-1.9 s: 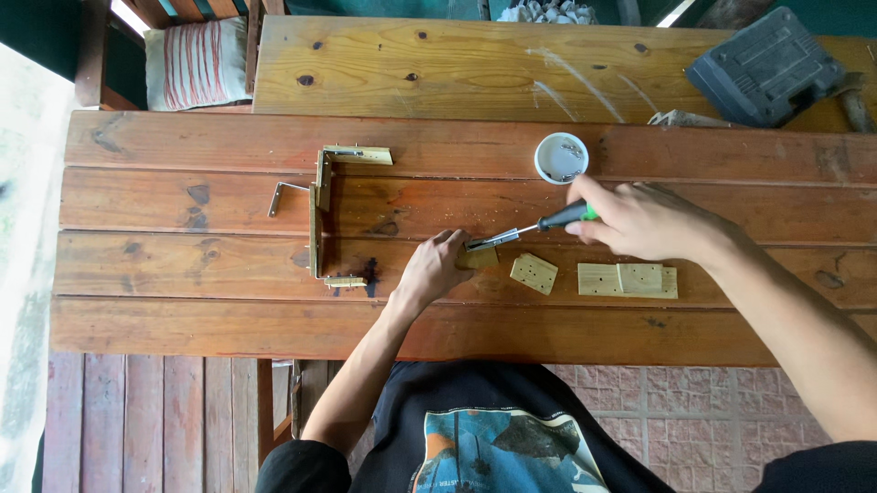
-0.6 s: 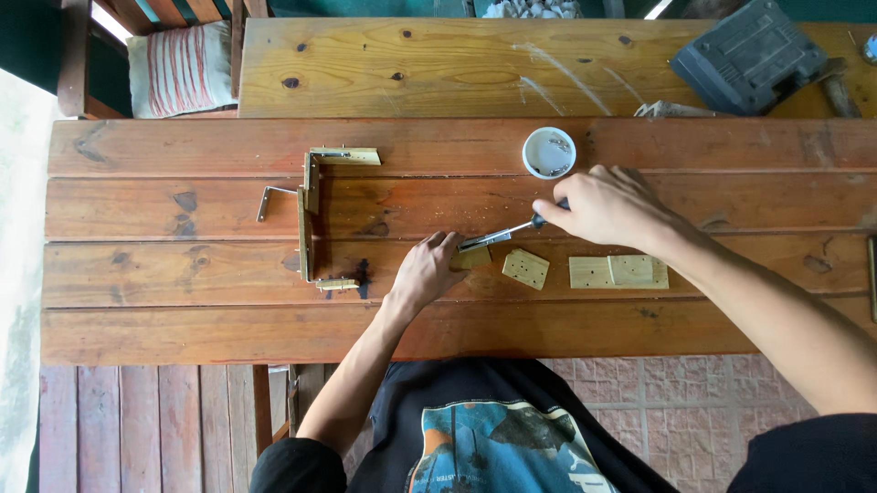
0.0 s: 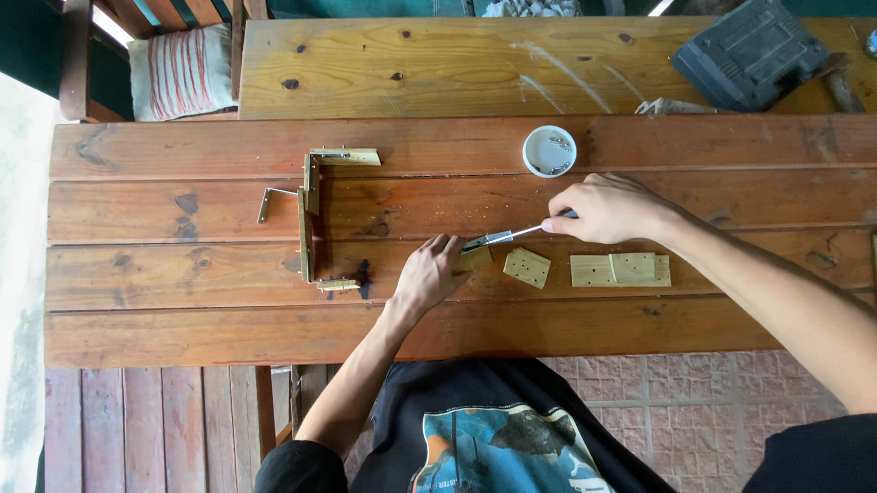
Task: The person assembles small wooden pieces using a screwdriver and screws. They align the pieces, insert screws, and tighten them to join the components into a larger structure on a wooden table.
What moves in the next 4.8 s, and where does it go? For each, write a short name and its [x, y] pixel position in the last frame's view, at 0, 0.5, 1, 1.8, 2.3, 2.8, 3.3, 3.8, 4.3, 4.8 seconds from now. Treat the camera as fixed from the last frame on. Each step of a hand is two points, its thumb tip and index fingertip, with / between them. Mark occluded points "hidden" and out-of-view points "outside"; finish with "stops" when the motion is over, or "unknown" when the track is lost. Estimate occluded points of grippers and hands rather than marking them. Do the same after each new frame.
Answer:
screwdriver with black and green handle: [532, 229] [543, 230] [511, 214] [507, 222] stops
left hand: [467, 276]/[463, 243] [471, 280]/[467, 247] [462, 282]/[461, 246] [469, 277]/[468, 245] [468, 278]/[465, 248] [472, 277]/[464, 251] [485, 230]/[485, 215] [521, 183]/[520, 174] [504, 192]/[507, 186] [498, 191]/[500, 186]
right hand: [548, 226]/[564, 234] [568, 222]/[577, 233] [540, 228]/[538, 218] [490, 260]/[487, 242] [488, 259]/[488, 245] [489, 259]/[488, 244] [552, 216]/[549, 204] [544, 168]/[540, 162] [544, 167]/[541, 164] [543, 160]/[546, 159]

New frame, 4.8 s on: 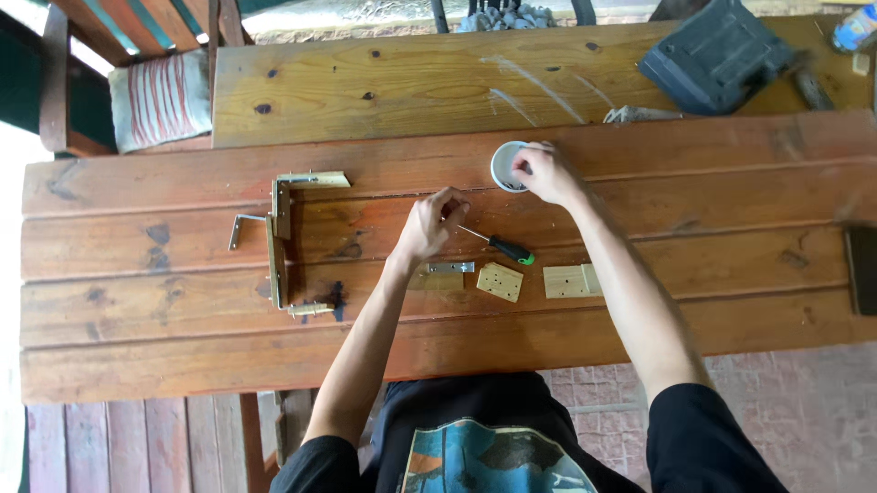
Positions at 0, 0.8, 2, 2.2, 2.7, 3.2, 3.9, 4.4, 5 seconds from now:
screwdriver with black and green handle: [481, 237] [481, 237] [481, 237] [481, 237] [478, 233] [502, 227] [501, 235] [498, 241] [496, 245]
small metal screw: hidden [523, 154] [479, 205] [470, 220] hidden hidden hidden hidden hidden
left hand: [466, 208]/[467, 202] [480, 203]/[481, 196] [485, 214]/[473, 203] [474, 228]/[465, 217] [449, 265]/[448, 257] [455, 268]/[451, 261] stops
right hand: [513, 172]/[515, 172] [535, 158]/[534, 157] [480, 207]/[477, 199] [475, 223]/[473, 215] [509, 253]/[512, 237] [538, 235]/[530, 223] [554, 236]/[517, 227] [550, 241]/[514, 236] [543, 248]/[505, 235]

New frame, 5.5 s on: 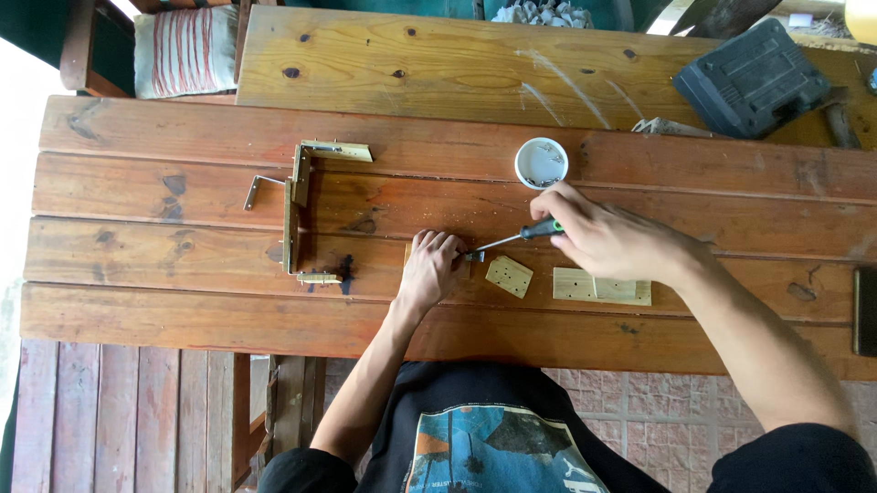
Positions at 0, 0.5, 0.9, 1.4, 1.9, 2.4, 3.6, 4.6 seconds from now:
screwdriver with black and green handle: [517, 237] [518, 236] [504, 243] [504, 248] [504, 245] [500, 249] [505, 250] [509, 249]
left hand: [465, 258]/[460, 252] [466, 265]/[460, 253] [465, 260]/[460, 252] [465, 260]/[460, 252] [466, 260]/[461, 252] [465, 259]/[461, 251] [453, 258]/[437, 246] [453, 266]/[434, 256]
right hand: [550, 243]/[541, 222] [558, 239]/[545, 203] [535, 249]/[532, 226] [537, 256]/[534, 232] [523, 248]/[541, 223] [519, 258]/[541, 245] [517, 244]/[549, 249] [556, 255]/[533, 246]

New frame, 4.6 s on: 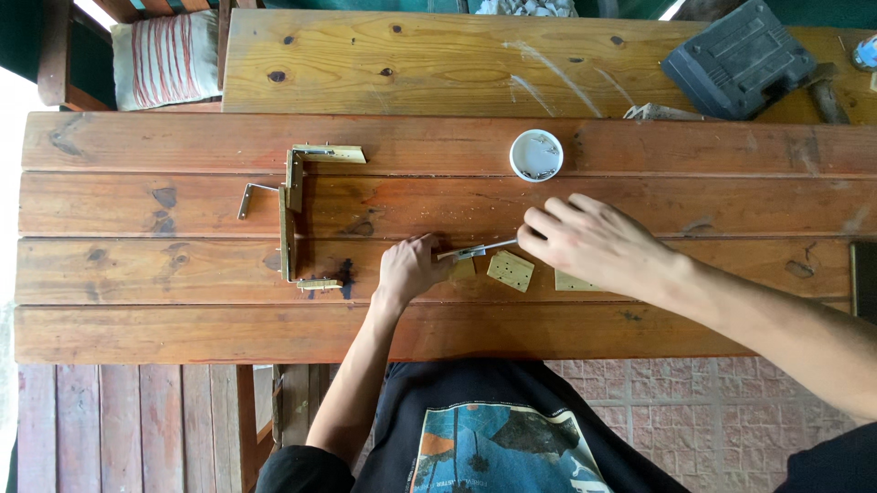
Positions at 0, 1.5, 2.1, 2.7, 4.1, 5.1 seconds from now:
screwdriver with black and green handle: [510, 242] [535, 226] [539, 232] [527, 218] stops
wooden piece with metal angle bracket: [458, 266] [467, 238] [471, 254] stops
left hand: [453, 263]/[433, 253] [468, 239]/[471, 218] [474, 252]/[481, 241] [465, 250]/[477, 236] stops
right hand: [558, 245]/[534, 238] [593, 237]/[551, 225] [591, 237]/[555, 232] [571, 209]/[548, 215] [545, 211]/[560, 216] [542, 214]/[550, 202]

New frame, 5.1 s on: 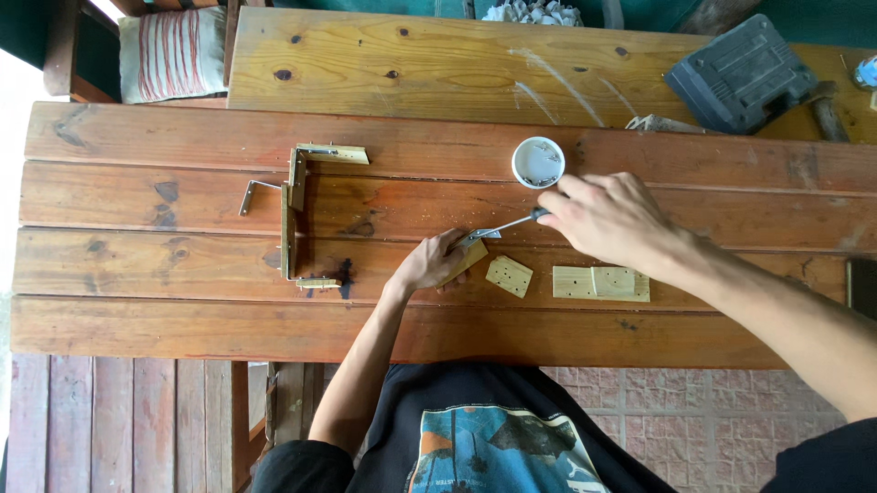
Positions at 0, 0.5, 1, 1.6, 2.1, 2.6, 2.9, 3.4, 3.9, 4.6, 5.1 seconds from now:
screwdriver with black and green handle: [526, 218] [528, 226] [528, 223] [531, 223] [535, 224] [525, 234] [540, 233] [531, 232] [541, 236] [542, 236] [528, 237]
right hand: [544, 219]/[553, 207] [590, 229]/[552, 213] [544, 216]/[562, 210] [572, 225]/[560, 204] [551, 234]/[582, 206] [555, 244]/[563, 225] [553, 226]/[594, 226] [557, 240]/[554, 219] [551, 243]/[582, 225] [560, 226]/[596, 242] [557, 245]/[549, 230]

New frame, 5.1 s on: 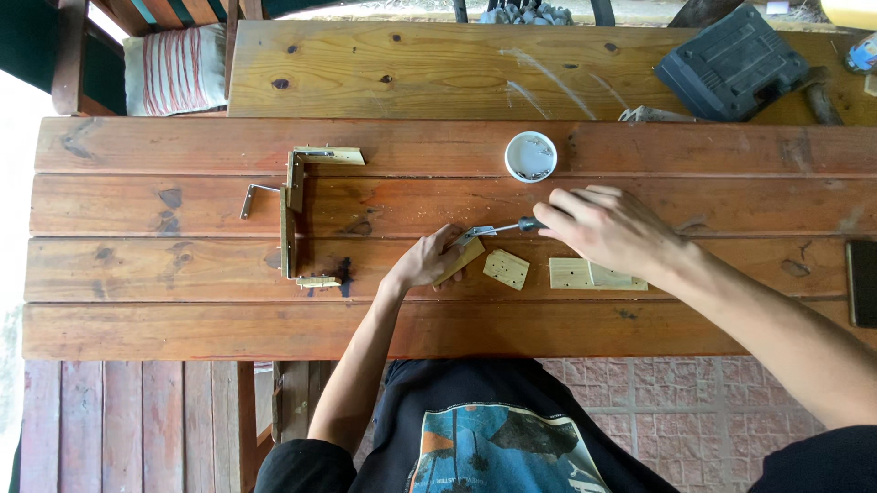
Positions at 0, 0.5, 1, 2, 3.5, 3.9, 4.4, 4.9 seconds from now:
screwdriver with black and green handle: [518, 225] [528, 227] [543, 175] [493, 218] stops
wooden piece with metal angle bracket: [463, 253] [463, 254] [456, 249] [442, 261] [429, 255] [441, 249] [453, 249] [417, 245]
small drilled wooden piece with cut corner: [506, 268] [506, 268] [506, 268] [502, 266] [474, 262] stops
left hand: [462, 249]/[467, 239] [460, 251]/[467, 238] [454, 243]/[461, 229] [441, 256]/[434, 245] [441, 281]/[419, 218] [452, 275]/[443, 224] [460, 273]/[455, 220] [426, 262]/[416, 221]
right hand: [546, 231]/[538, 218] [536, 240]/[575, 219] [579, 196]/[580, 178] [536, 276]/[497, 269] [479, 278]/[479, 240] [479, 279]/[481, 250] [481, 276]/[483, 247] [488, 280]/[490, 248]

